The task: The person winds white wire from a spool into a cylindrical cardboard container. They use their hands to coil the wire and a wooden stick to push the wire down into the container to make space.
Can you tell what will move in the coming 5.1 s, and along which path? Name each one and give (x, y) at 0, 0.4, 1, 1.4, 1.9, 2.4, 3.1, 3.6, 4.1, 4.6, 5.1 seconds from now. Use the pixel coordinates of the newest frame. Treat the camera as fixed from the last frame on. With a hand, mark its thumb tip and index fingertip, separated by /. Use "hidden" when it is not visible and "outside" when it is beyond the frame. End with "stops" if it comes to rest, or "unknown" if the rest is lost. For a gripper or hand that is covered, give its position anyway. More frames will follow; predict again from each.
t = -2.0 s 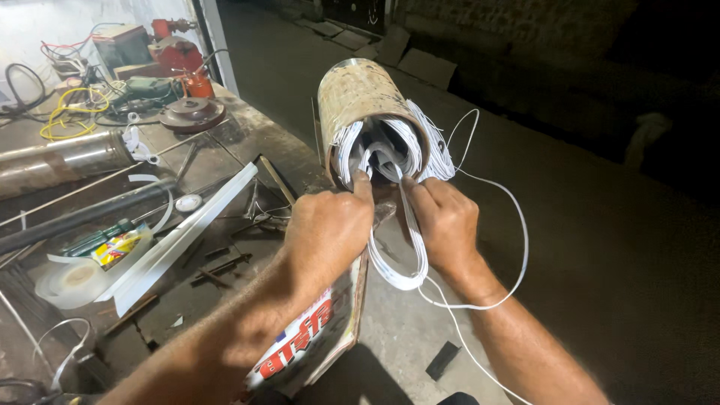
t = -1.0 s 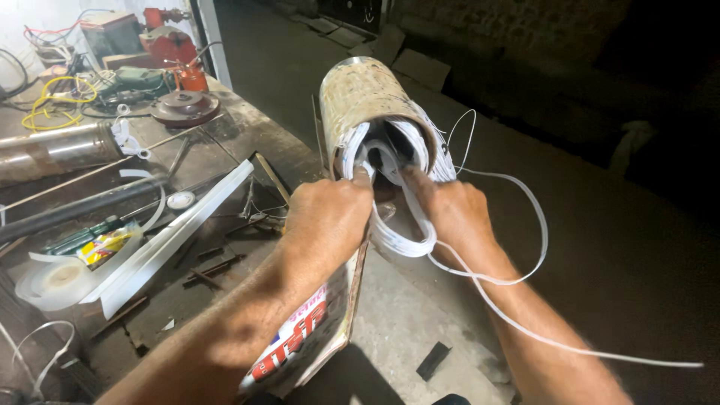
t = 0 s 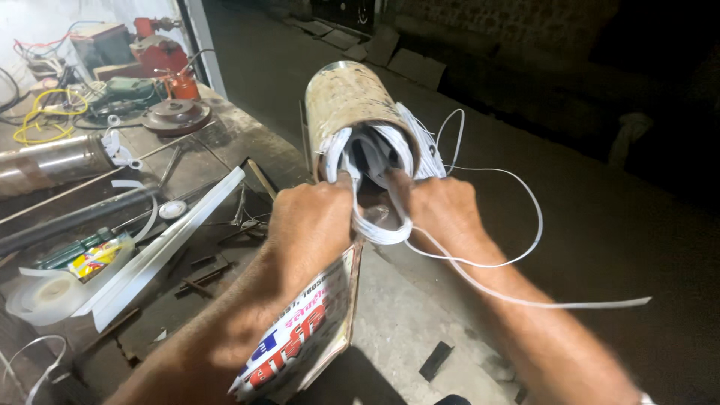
left hand: (343, 208)/(340, 191) (354, 206)/(336, 194) (362, 216)/(340, 197) (366, 225)/(343, 185) (343, 200)/(339, 192) (360, 210)/(343, 193) (356, 204)/(346, 192) (353, 225)/(343, 200) (341, 209)/(336, 194) (347, 206)/(344, 190) (348, 207)/(342, 204)
right hand: (394, 202)/(392, 171) (399, 216)/(407, 175) (399, 219)/(414, 206) (348, 211)/(348, 176) (351, 211)/(347, 180) (353, 210)/(344, 179) (349, 225)/(351, 195) (348, 241)/(351, 183) (345, 217)/(349, 177) (347, 236)/(353, 194) (387, 217)/(404, 198)

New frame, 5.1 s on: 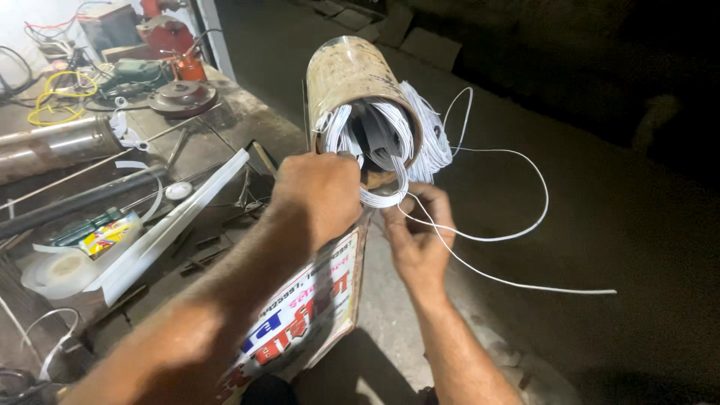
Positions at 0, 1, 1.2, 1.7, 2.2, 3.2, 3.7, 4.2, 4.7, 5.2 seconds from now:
looped white wire coil: (380, 180) (385, 173) (389, 172) (394, 171) (392, 172) (382, 170) (373, 177) (366, 157) stops
left hand: (346, 192)/(341, 189) (356, 186)/(349, 172) (357, 182)/(352, 177) (355, 179)/(351, 179) (355, 177)/(355, 177) (355, 185)/(349, 175) (360, 183)/(341, 181) (352, 166)/(335, 166) (365, 178)/(338, 158) (342, 167)/(333, 165)
right hand: (387, 203)/(404, 183) (387, 182)/(391, 142) (400, 181)/(384, 141) (422, 177)/(397, 146) (419, 181)/(399, 153) (404, 174)/(402, 151) (401, 177)/(402, 162) (391, 156)/(397, 151) (387, 171)/(392, 146) (398, 167)/(393, 155)

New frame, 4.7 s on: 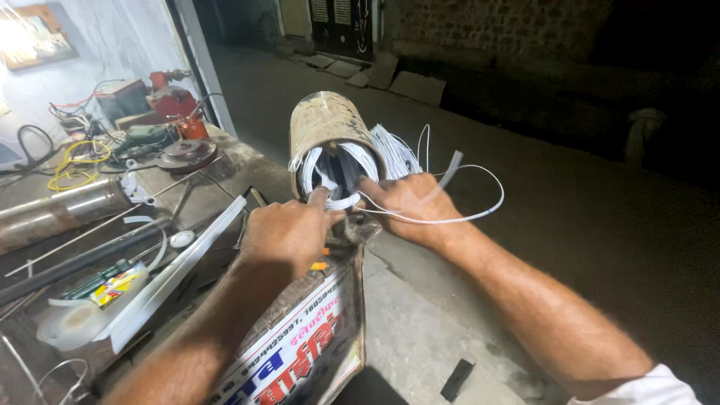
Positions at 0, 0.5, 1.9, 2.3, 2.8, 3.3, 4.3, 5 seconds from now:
looped white wire coil: (341, 198) (341, 195) (363, 195) (367, 195) (366, 190) (359, 181) (340, 187) (317, 192)
left hand: (340, 215)/(316, 199) (320, 206)/(313, 205) (350, 211)/(342, 201) (350, 210)/(346, 191) (343, 212)/(348, 199) (352, 200)/(358, 187) (331, 183)/(302, 127) (304, 188)/(287, 129)
right hand: (362, 206)/(365, 184) (371, 202)/(367, 191) (382, 200)/(370, 166) (390, 203)/(386, 169) (387, 205)/(378, 175) (394, 197)/(377, 172) (351, 198)/(352, 182) (328, 201)/(324, 185)

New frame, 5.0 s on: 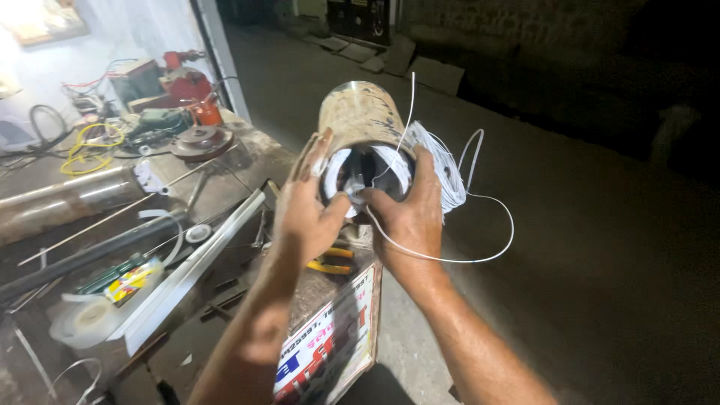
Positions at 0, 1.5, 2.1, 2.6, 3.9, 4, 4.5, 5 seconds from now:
looped white wire coil: (353, 200) (416, 202) (410, 197) (403, 198) (411, 193) (411, 193) (406, 196) (384, 198)
left hand: (339, 195)/(324, 130) (415, 156)/(419, 116) (404, 160)/(412, 112) (399, 153)/(406, 130) (407, 156)/(406, 109) (404, 158)/(407, 113) (405, 161)/(413, 121) (385, 154)/(398, 113)
right hand: (364, 210)/(362, 193) (436, 207)/(430, 172) (446, 195)/(453, 197) (449, 193)/(456, 197) (427, 188)/(425, 156) (432, 200)/(423, 171) (432, 204)/(431, 188) (414, 192)/(409, 169)

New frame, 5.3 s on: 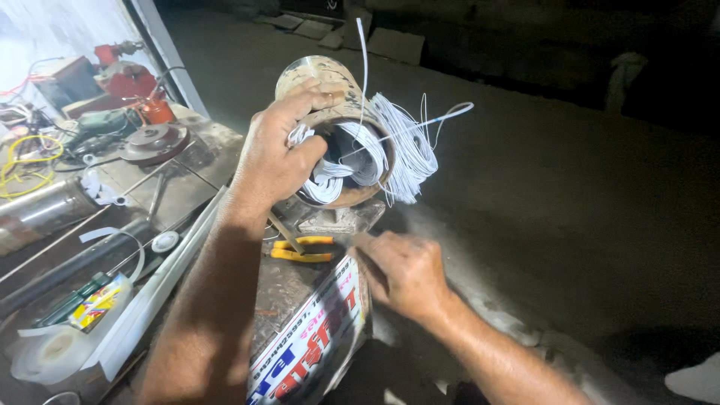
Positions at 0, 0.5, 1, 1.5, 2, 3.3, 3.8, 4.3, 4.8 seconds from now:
tan cylindrical container: (332, 121) (324, 113) (324, 115) (324, 121) (323, 122) (341, 104) (313, 112) (301, 114) (301, 114)
looped white wire coil: (326, 182) (316, 185) (321, 190) (318, 195) (337, 190) hidden hidden hidden hidden
wooden stick: (281, 230) (281, 230) (281, 230) (281, 230) (281, 230) (281, 230) (281, 230) (263, 249) (252, 280)
left hand: (314, 139)/(333, 95) (309, 143)/(330, 95) (312, 140)/(331, 99) (319, 139)/(334, 100) (329, 146)/(335, 103) (340, 74)/(309, 78) (306, 93)/(275, 94) (305, 268)/(290, 254) (293, 308)/(293, 305)
right hand: (354, 252)/(352, 237) (344, 199)/(331, 161) (329, 191)/(324, 184) (327, 193)/(321, 178) (390, 244)/(386, 237) (471, 361)/(466, 358) (418, 359)/(414, 353) (429, 374)/(426, 371) (428, 369)/(426, 354)

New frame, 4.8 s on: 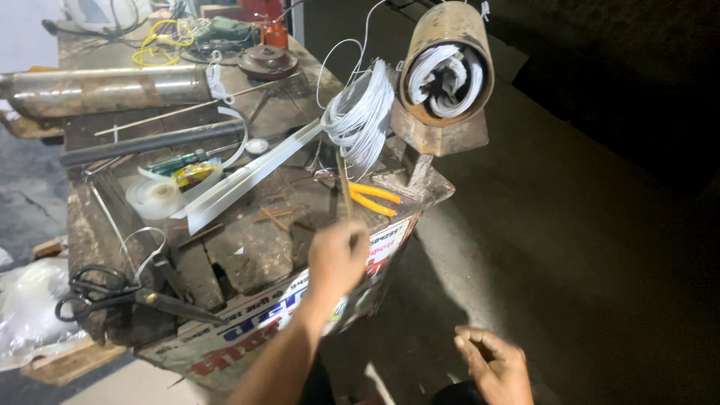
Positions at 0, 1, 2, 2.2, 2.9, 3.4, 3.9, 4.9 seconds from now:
tan cylindrical container: (447, 63) (464, 60) (456, 57) stops
wooden stick: (345, 194) (602, 359) (685, 247) (673, 238) (648, 117) (479, 42) (487, 35) (472, 119)
left hand: (365, 234)/(365, 231) (445, 91)/(469, 62) (449, 132)/(448, 101) (462, 152)/(456, 98) (473, 165)/(456, 120) (469, 155)/(468, 109) (458, 151)/(456, 144) (453, 138)/(454, 124)
right hand: (456, 340)/(457, 329) (573, 325)/(519, 295) outside/(665, 215) outside/(655, 204) (654, 82)/(566, 73) (513, 11)/(475, 31) outside/(473, 20) (438, 57)/(430, 95)

